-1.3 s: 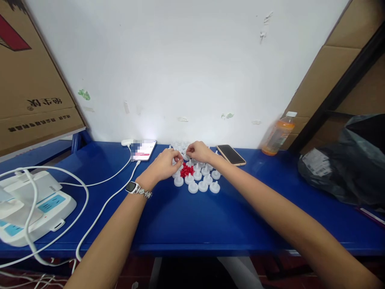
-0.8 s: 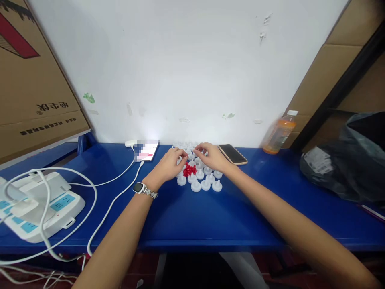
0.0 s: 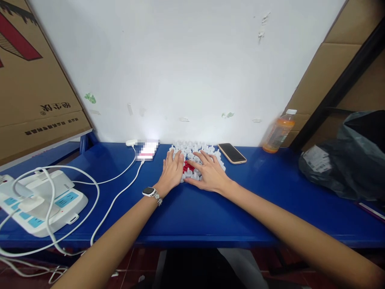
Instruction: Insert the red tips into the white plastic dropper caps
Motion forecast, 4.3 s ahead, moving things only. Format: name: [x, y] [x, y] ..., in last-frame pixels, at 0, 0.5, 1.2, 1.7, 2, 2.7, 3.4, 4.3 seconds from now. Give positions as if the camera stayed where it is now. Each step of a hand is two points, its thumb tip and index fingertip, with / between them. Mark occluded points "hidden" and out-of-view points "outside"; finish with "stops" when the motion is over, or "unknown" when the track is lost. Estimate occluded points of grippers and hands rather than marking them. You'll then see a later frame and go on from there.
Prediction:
small red tip: hidden hidden hidden hidden hidden [194, 162] [192, 165] [186, 162]
left hand: [182, 156]/[181, 151] [185, 152]/[184, 148] [191, 166]/[190, 165] [194, 180]/[192, 175] [192, 180]/[191, 182] [193, 179]/[192, 181] [192, 179]/[196, 176] [188, 175]/[184, 163]
right hand: [186, 180]/[187, 162] [188, 174]/[190, 157] [197, 169]/[198, 169] [198, 159]/[196, 164] [196, 160]/[198, 161] [196, 159]/[198, 161] [191, 166]/[194, 169] [189, 163]/[189, 164]

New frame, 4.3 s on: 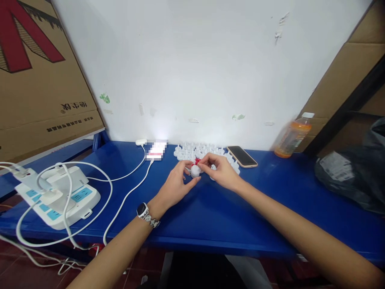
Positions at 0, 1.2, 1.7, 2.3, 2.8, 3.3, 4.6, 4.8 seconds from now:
white plastic dropper cap: [195, 171] [178, 147] [182, 147] [182, 147] [182, 147] [182, 147] hidden hidden
white plastic dropper cap: hidden hidden [181, 157] [191, 161] [191, 162] [192, 164] [178, 146] [178, 148]
small red tip: [197, 163] [178, 140] [182, 142] stops
small red tip: hidden hidden hidden [197, 158] [196, 152] [196, 157] [177, 140] [178, 141]
left hand: [199, 176]/[194, 164] [186, 171]/[186, 172] [187, 159]/[181, 148] [194, 161]/[194, 161] [195, 164]/[193, 161] [196, 166]/[196, 162] [187, 164]/[183, 170] [188, 164]/[184, 170]
right hand: [200, 164]/[200, 166] [175, 145]/[177, 144] [187, 147]/[189, 151] [197, 160]/[198, 160] [195, 152]/[196, 154] [197, 156]/[197, 156] [178, 141]/[177, 142] [179, 143]/[177, 144]

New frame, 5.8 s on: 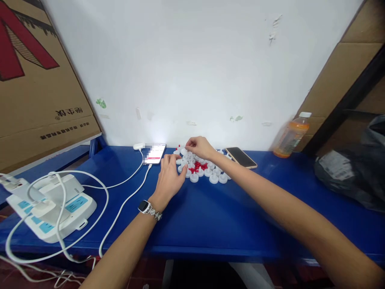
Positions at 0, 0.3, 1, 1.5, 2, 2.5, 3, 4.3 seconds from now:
white plastic dropper cap: [180, 163] [188, 163] [191, 165] [192, 164] [192, 167] [186, 158] [180, 153] hidden
small red tip: hidden hidden [198, 155] [197, 157] [195, 160] [190, 152] [182, 147] hidden
left hand: [186, 165]/[182, 159] [192, 166]/[191, 160] [195, 168]/[194, 164] [195, 167]/[195, 165] [197, 170]/[195, 162] [190, 165]/[182, 151] [181, 172]/[178, 178] [185, 164]/[179, 155]
right hand: [186, 148]/[185, 149] [194, 156]/[193, 159] [197, 155]/[198, 155] [197, 156]/[196, 157] [195, 158]/[192, 160] [190, 151]/[191, 153] [184, 150]/[182, 151] [180, 154]/[182, 158]

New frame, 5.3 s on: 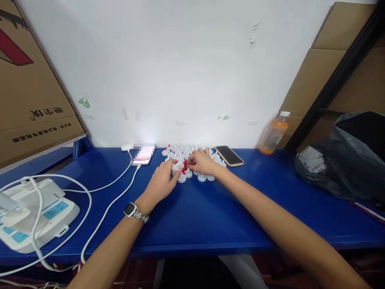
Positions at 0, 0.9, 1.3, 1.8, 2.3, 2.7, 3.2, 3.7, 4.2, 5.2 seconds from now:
white plastic dropper cap: [177, 167] [178, 166] [178, 167] [178, 166] [173, 163] [161, 154] [173, 148] [172, 147] hidden hidden
small red tip: [186, 163] [181, 158] [179, 160] [179, 160] [174, 157] [162, 148] [173, 141] hidden hidden hidden
left hand: [181, 169]/[179, 164] [182, 170]/[181, 165] [182, 170]/[182, 165] [181, 168]/[180, 162] [178, 167]/[175, 157] [167, 172]/[163, 179] [167, 171]/[165, 176] [166, 165]/[165, 168] [178, 166]/[177, 160] [179, 167]/[178, 163]
right hand: [188, 166]/[190, 168] [180, 158]/[183, 159] [178, 158]/[180, 161] [179, 158]/[182, 163] [175, 155]/[180, 158] [163, 149]/[163, 149] [172, 141]/[172, 141] [172, 139]/[173, 139] [184, 156]/[184, 160] [186, 168]/[191, 167]

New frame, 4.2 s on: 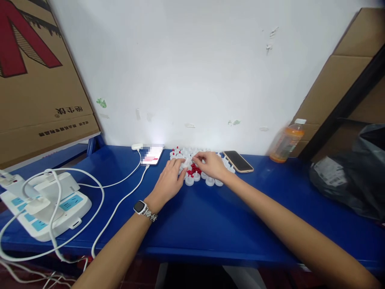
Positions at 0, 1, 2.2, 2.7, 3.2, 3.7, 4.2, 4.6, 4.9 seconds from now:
white plastic dropper cap: [185, 165] [187, 165] [191, 167] [193, 167] [191, 167] [181, 147] [181, 150] [181, 151] hidden
small red tip: hidden [194, 166] [197, 160] [196, 160] [193, 160] [182, 140] [180, 143] [180, 144] hidden
left hand: [187, 168]/[187, 162] [188, 170]/[187, 165] [194, 172]/[195, 165] [196, 171]/[197, 165] [194, 171]/[195, 162] [176, 168]/[176, 169] [178, 168]/[177, 171] stops
right hand: [193, 159]/[193, 162] [194, 170]/[199, 170] [197, 158]/[200, 161] [197, 157]/[201, 163] [193, 158]/[198, 160] [183, 140]/[181, 141] [181, 144]/[179, 144] [182, 145]/[179, 146] [183, 149]/[184, 149]

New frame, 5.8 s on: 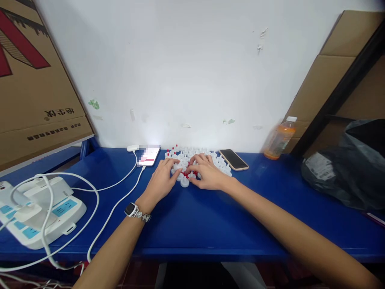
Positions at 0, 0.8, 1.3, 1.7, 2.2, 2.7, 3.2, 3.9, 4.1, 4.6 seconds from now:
white plastic dropper cap: [177, 167] [184, 169] [187, 166] [181, 163] [182, 148] [179, 154] hidden hidden hidden hidden
small red tip: [186, 173] [191, 164] [191, 160] [184, 156] [185, 143] [178, 147] hidden hidden hidden hidden
small red tip: hidden hidden hidden hidden hidden hidden hidden hidden [189, 166] [192, 157]
left hand: [181, 169]/[181, 164] [189, 172]/[189, 166] [191, 171]/[193, 160] [184, 167]/[184, 154] [175, 164]/[175, 166] [179, 168]/[177, 171] [176, 166]/[176, 168] [182, 168]/[182, 164] stops
right hand: [190, 180]/[187, 176] [192, 161]/[198, 165] [193, 155]/[194, 169] [184, 152]/[187, 168] [185, 142]/[185, 143] [178, 149]/[178, 148] [180, 150]/[182, 152] [191, 166]/[191, 166] [189, 167]/[191, 166] [191, 156]/[193, 157]

